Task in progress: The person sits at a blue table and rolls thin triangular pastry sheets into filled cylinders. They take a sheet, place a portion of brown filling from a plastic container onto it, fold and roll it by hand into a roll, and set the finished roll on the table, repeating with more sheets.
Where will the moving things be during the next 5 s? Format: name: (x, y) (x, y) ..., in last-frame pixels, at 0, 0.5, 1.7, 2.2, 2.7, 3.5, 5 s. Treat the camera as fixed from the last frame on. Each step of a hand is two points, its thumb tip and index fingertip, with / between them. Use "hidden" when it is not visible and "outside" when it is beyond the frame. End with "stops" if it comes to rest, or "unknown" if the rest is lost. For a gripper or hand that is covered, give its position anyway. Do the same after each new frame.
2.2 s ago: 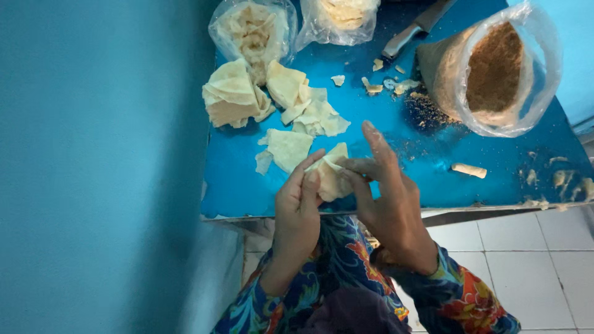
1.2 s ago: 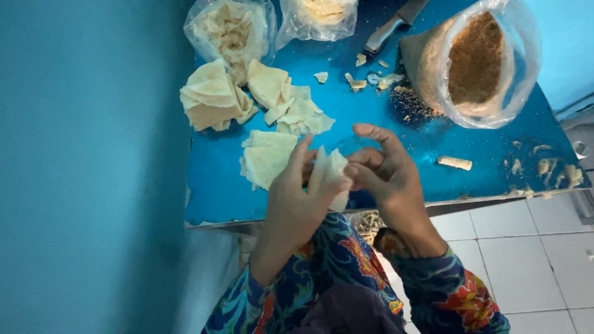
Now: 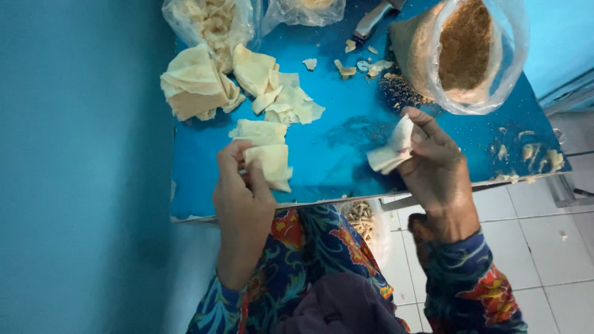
thin triangular pastry sheet: (392, 149) (395, 122) (350, 164) stops
torn pastry scrap: (299, 109) (299, 109) (299, 109) (299, 109) (299, 109) (299, 102) (369, 106)
left hand: (258, 161)/(248, 144) (253, 152)/(244, 137) (334, 199)/(337, 177) (339, 207)/(346, 178) (341, 205)/(345, 177) (338, 205)/(341, 174) (272, 101)/(283, 105)
right hand: (416, 137)/(410, 112) (407, 137)/(417, 93) (557, 183)/(543, 163) (420, 157)/(392, 150) (374, 142)/(353, 126) (324, 91)/(313, 58) (386, 91)/(383, 50)

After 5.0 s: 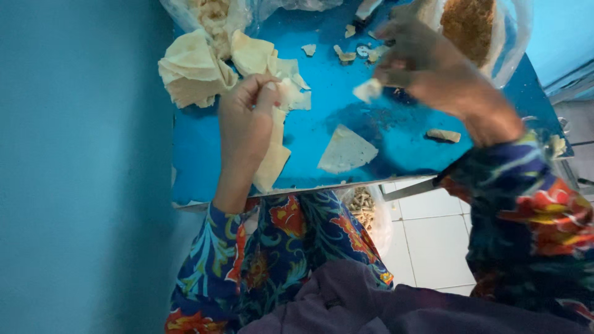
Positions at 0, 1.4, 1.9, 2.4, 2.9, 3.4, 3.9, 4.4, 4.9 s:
torn pastry scrap: (368, 90) (354, 81) (351, 128) (346, 154) (351, 156) (351, 154) (351, 154) (351, 154) hidden
left hand: (271, 85)/(282, 89) (274, 87)/(280, 88) (254, 72)/(259, 57) (333, 172)/(337, 157) (323, 172)/(329, 165) (330, 167)/(325, 163) (324, 162)/(322, 162) (326, 165)/(330, 159) (327, 163)/(329, 161)
right hand: (386, 75)/(384, 33) (381, 77)/(374, 34) (365, 116)/(357, 73) (355, 149)/(356, 106) (374, 146)/(373, 106) (431, 49)/(439, 28) (437, 51)/(435, 37) (464, 57)/(453, 50) (357, 155)/(345, 133)

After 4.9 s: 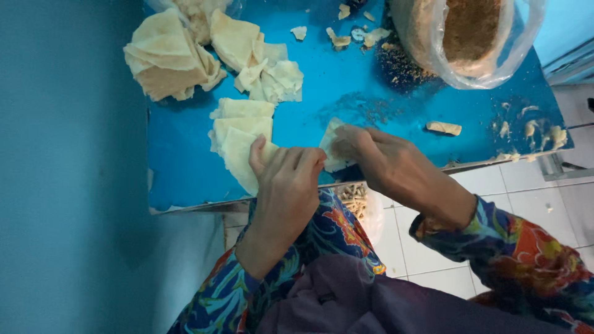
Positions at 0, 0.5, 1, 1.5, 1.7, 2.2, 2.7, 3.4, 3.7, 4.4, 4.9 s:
thin triangular pastry sheet: (334, 146) (343, 147) (339, 142) (340, 140) (338, 135) (340, 144) (340, 138) (331, 118) (339, 122) (431, 133) (431, 133)
thin triangular pastry sheet: (240, 157) (240, 157) (240, 157) (240, 157) (240, 157) (240, 157) (240, 157) (240, 157) (265, 158) (321, 142) (334, 142)
thin triangular pastry sheet: hidden hidden hidden hidden hidden hidden hidden hidden hidden (310, 146) (326, 139)
left hand: (320, 161)/(322, 159) (325, 163)/(326, 156) (331, 169)/(335, 159) (331, 146)/(336, 141) (331, 155)/(335, 149) (329, 137)/(330, 142) (327, 142)/(330, 136) (334, 125)/(304, 81) (250, 144)/(246, 132) (303, 129)/(301, 127) (330, 145)/(322, 118)
right hand: (353, 152)/(339, 129) (373, 143)/(369, 110) (375, 154)/(356, 111) (343, 147)/(333, 94) (352, 148)/(339, 102) (348, 140)/(337, 89) (355, 139)/(340, 103) (372, 140)/(344, 85) (343, 123)/(346, 80) (333, 151)/(352, 83) (349, 152)/(380, 98)

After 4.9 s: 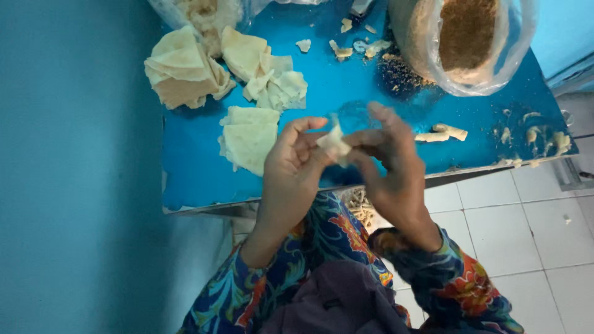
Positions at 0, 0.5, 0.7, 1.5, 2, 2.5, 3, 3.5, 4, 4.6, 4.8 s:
thin triangular pastry sheet: (334, 144) (415, 111) (351, 133) (341, 157) stops
thin triangular pastry sheet: (329, 144) (292, 143) (280, 144) (268, 142) stops
left hand: (332, 148)/(324, 123) (271, 139)/(270, 129) (274, 148)/(277, 125) (324, 181)/(327, 174) (322, 188)/(328, 173) (323, 173)/(318, 169) (315, 173)/(321, 164) (319, 178)/(324, 168) (321, 176)/(321, 171) (323, 177)/(324, 167) (329, 184)/(327, 168)
right hand: (350, 155)/(378, 103) (430, 103)/(452, 71) (364, 156)/(361, 128) (524, 165)/(538, 144) (356, 147)/(329, 126) (489, 61)/(476, 40) (437, 68)/(427, 54) (451, 52)/(452, 30) (334, 163)/(334, 138) (371, 157)/(368, 122) (374, 158)/(367, 117)

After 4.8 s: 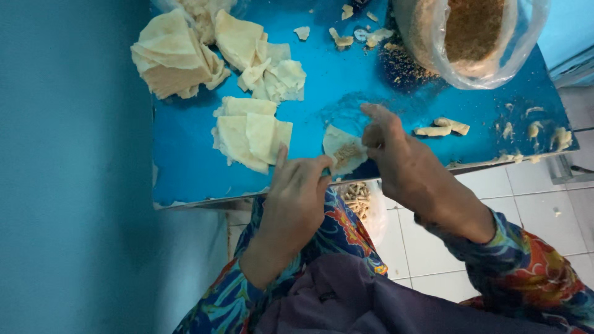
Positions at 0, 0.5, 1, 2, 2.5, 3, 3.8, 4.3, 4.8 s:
thin triangular pastry sheet: (343, 151) (338, 148) (335, 143) (336, 140) (337, 152) (335, 146) (338, 155) (340, 142) (341, 148)
left hand: (328, 178)/(327, 162) (331, 176)/(337, 161) (332, 157)/(333, 146) (319, 157)/(322, 148) (339, 184)/(326, 153) (317, 155)/(313, 139) (315, 169)/(320, 153) (310, 152)/(314, 138) (323, 149)/(327, 150)
right hand: (374, 151)/(369, 109) (362, 164)/(354, 119) (341, 150)/(313, 102) (354, 150)/(335, 117) (371, 175)/(347, 143) (350, 149)/(337, 109) (369, 161)/(359, 117) (363, 140)/(361, 90) (346, 141)/(338, 94)

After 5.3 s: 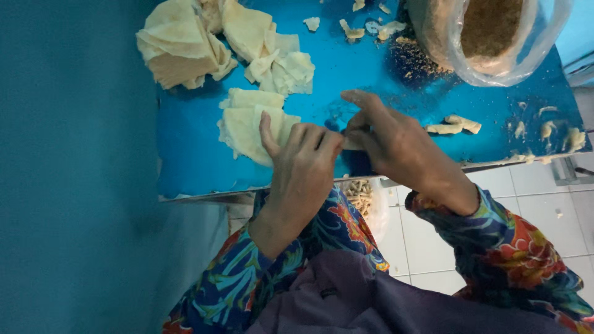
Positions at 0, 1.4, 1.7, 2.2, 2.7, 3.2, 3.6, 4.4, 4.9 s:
thin triangular pastry sheet: (351, 142) (347, 145) (346, 145) (346, 144) (348, 151) (343, 138) (346, 142) (337, 140) (335, 129)
left hand: (333, 144)/(336, 146) (338, 163)/(340, 149) (345, 156)/(342, 147) (346, 164)/(339, 159) (334, 146)/(337, 154) (332, 148)/(330, 151) (328, 140)/(333, 133) (323, 163)/(320, 154) (331, 137)/(303, 94)
right hand: (352, 138)/(347, 96) (357, 164)/(363, 119) (357, 157)/(350, 113) (369, 164)/(357, 116) (356, 146)/(335, 92) (362, 157)/(349, 120) (360, 139)/(343, 92) (366, 154)/(342, 127) (383, 152)/(349, 100)

